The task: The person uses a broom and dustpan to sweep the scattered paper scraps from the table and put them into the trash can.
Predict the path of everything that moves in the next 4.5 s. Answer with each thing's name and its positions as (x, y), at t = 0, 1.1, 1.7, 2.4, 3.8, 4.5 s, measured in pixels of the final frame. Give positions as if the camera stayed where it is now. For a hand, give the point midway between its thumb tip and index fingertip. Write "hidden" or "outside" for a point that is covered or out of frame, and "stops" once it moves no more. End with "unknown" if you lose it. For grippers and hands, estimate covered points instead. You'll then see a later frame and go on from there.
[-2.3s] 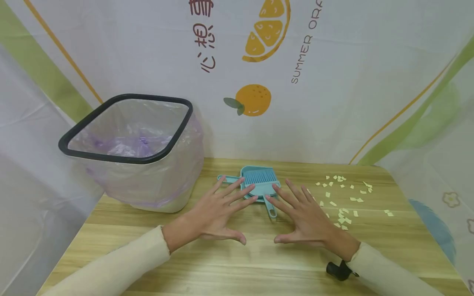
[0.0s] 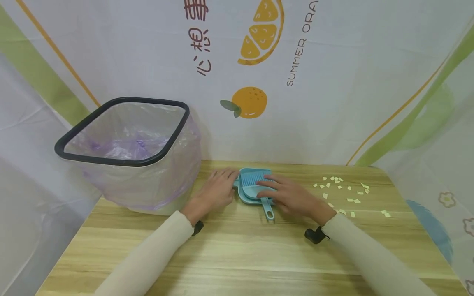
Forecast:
light blue dustpan: (253, 186) (253, 186) (253, 188) (254, 198) (256, 222) (255, 222)
small light blue hand broom: (258, 188) (258, 189) (258, 191) (260, 203) (261, 228) (262, 226)
left hand: (233, 181) (233, 182) (234, 185) (234, 196) (232, 219) (232, 223)
right hand: (261, 198) (258, 202) (260, 206) (260, 220) (260, 247) (261, 244)

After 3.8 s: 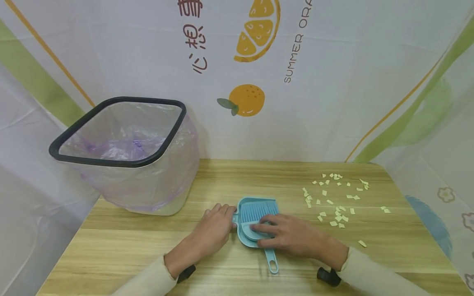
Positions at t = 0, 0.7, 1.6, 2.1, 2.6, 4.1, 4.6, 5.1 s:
small light blue hand broom: (261, 227) (262, 225) (291, 186) (329, 179) (340, 176) (318, 188) (323, 179) (314, 188)
right hand: (259, 245) (261, 242) (291, 195) (327, 174) (336, 168) (313, 185) (318, 177) (309, 187)

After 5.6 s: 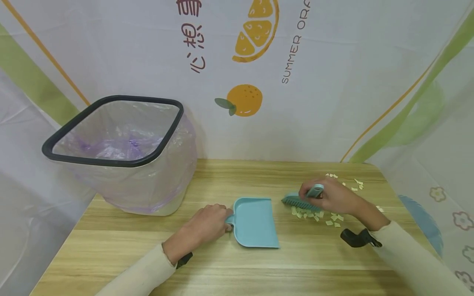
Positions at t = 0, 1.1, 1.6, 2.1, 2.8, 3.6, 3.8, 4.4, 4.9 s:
small light blue hand broom: (303, 201) (313, 201) (318, 201) (316, 208) (305, 208) (301, 208) (294, 209) (275, 209) (284, 208)
bunch of yellow paper scraps: (308, 214) (302, 213) (301, 215) (301, 215) (292, 217) (289, 217) (284, 218) (264, 222) (262, 222)
right hand: (302, 201) (303, 193) (310, 193) (307, 200) (299, 203) (293, 199) (287, 201) (270, 202) (278, 201)

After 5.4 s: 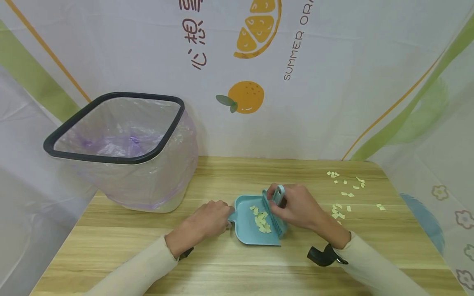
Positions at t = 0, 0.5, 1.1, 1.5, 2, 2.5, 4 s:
light blue dustpan: (254, 220) (254, 220) (254, 220) (252, 220) (252, 217) (250, 215) (246, 181)
small light blue hand broom: (274, 211) (270, 209) (285, 206) stops
bunch of yellow paper scraps: (261, 220) (259, 221) (258, 221) (257, 221) (257, 218) (256, 216) (253, 184)
left hand: (227, 222) (227, 222) (227, 222) (228, 219) (227, 216) (224, 213) (212, 188)
right hand: (268, 202) (265, 200) (281, 196) stops

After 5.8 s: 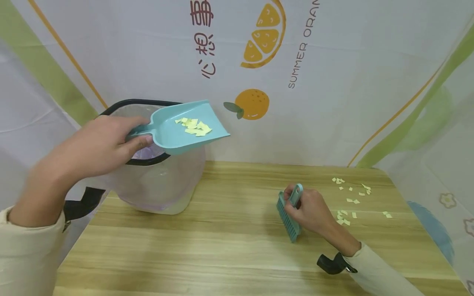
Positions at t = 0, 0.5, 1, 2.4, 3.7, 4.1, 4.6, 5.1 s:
light blue dustpan: (184, 127) (150, 120) (130, 119) (129, 107) (161, 110) (193, 121) (220, 132) (241, 154)
bunch of yellow paper scraps: (194, 127) (160, 120) (140, 119) (148, 155) stops
left hand: (147, 139) (113, 126) (92, 125) (83, 104) (120, 120) (152, 131) (178, 144) (203, 157)

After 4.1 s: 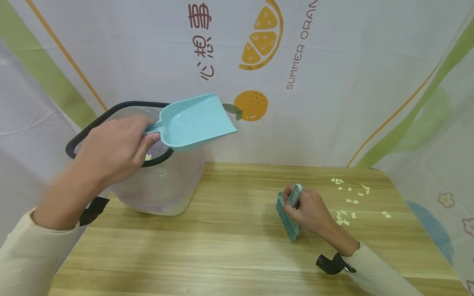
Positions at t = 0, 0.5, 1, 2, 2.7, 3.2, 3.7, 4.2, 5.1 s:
light blue dustpan: (192, 123) (219, 134) (240, 155) (250, 199) (252, 211) (253, 215) stops
small light blue hand broom: (289, 214) (289, 214) (289, 214) (289, 214) (289, 215) (289, 214) (289, 214) (291, 214) (354, 214)
left hand: (151, 133) (177, 145) (203, 159) (219, 199) (224, 208) (227, 212) (229, 213) stops
right hand: (283, 202) (283, 202) (283, 202) (284, 203) (284, 203) (284, 203) (284, 203) (286, 202) (352, 198)

